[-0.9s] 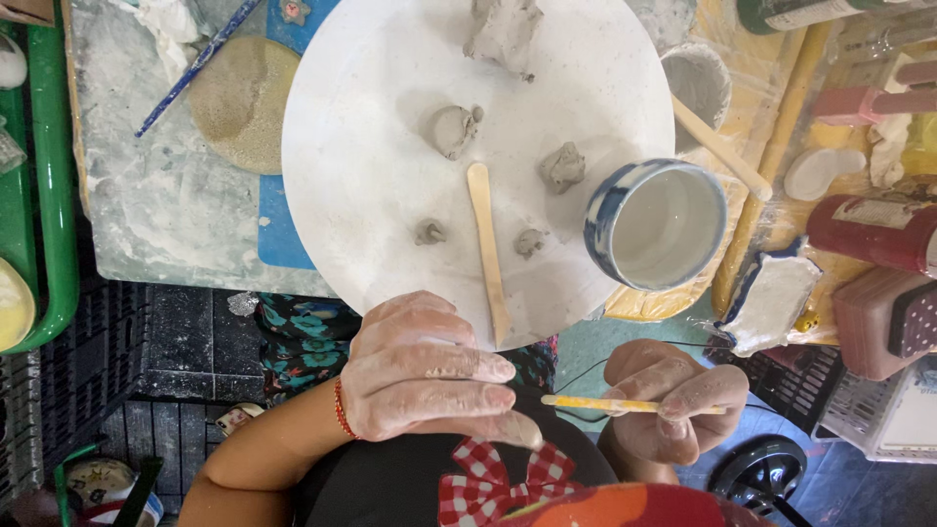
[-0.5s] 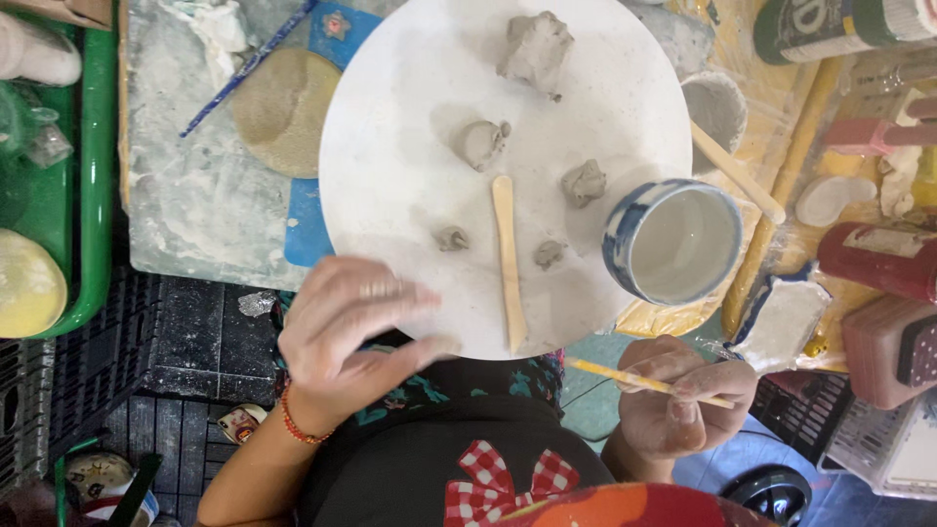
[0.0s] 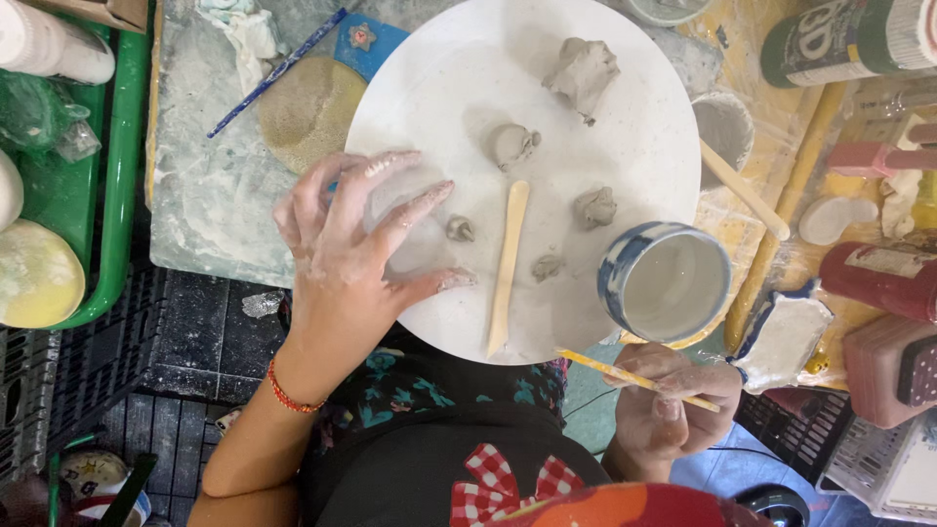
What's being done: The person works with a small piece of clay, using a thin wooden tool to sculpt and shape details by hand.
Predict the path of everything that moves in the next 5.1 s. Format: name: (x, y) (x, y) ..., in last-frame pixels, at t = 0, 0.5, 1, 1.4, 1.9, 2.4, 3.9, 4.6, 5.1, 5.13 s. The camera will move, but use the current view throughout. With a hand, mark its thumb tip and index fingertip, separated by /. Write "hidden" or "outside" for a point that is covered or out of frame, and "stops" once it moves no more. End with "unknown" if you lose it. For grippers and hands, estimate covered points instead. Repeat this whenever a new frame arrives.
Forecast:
thin yellow sculpting tool: (638, 381) (631, 388) (679, 403) (826, 420) outside outside outside (891, 442) (895, 430) (893, 429)
small sculpted gray clay piece: (460, 228) (460, 228) (480, 256) (583, 386) (756, 465) outside outside outside outside outside
left hand: (470, 285)/(447, 194) (460, 254)/(465, 204) (493, 282)/(492, 237) (540, 407)/(595, 344) (670, 450)/(757, 388) (789, 523)/(868, 438) (774, 484)/(930, 446) outside (807, 519)/outside (809, 519)/outside
right hand: (666, 392)/(676, 378) (668, 403)/(677, 384) (735, 431)/(739, 397) outside outside outside outside (862, 448)/(906, 405) (870, 449)/(924, 413) (873, 449)/(929, 414)

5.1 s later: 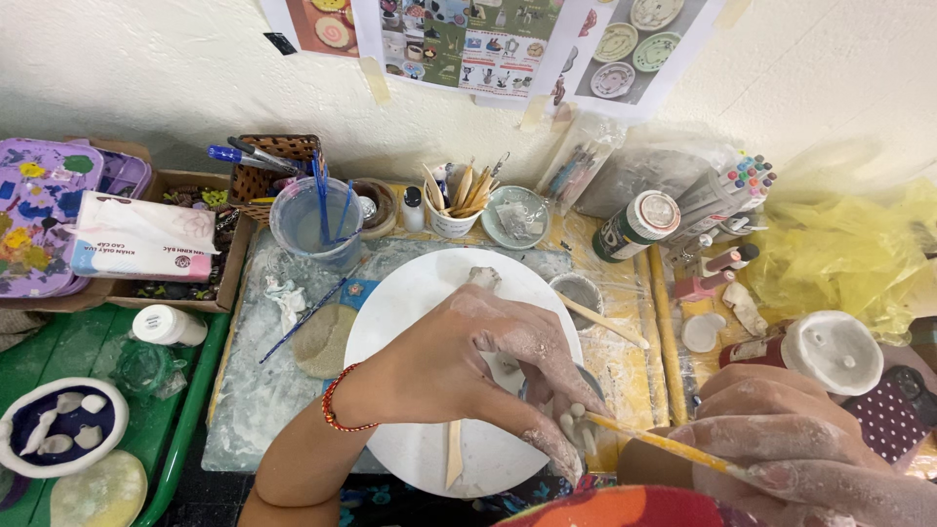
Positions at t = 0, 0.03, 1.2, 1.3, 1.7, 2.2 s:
thin yellow sculpting tool: (706, 461) (706, 461) (761, 467) (750, 482) (680, 467) (670, 460)
right hand: (711, 485)/(702, 440) (714, 484)/(706, 440) (721, 455)/(723, 432) (758, 495)/(754, 467) (719, 494)/(702, 456) (712, 497)/(683, 444)

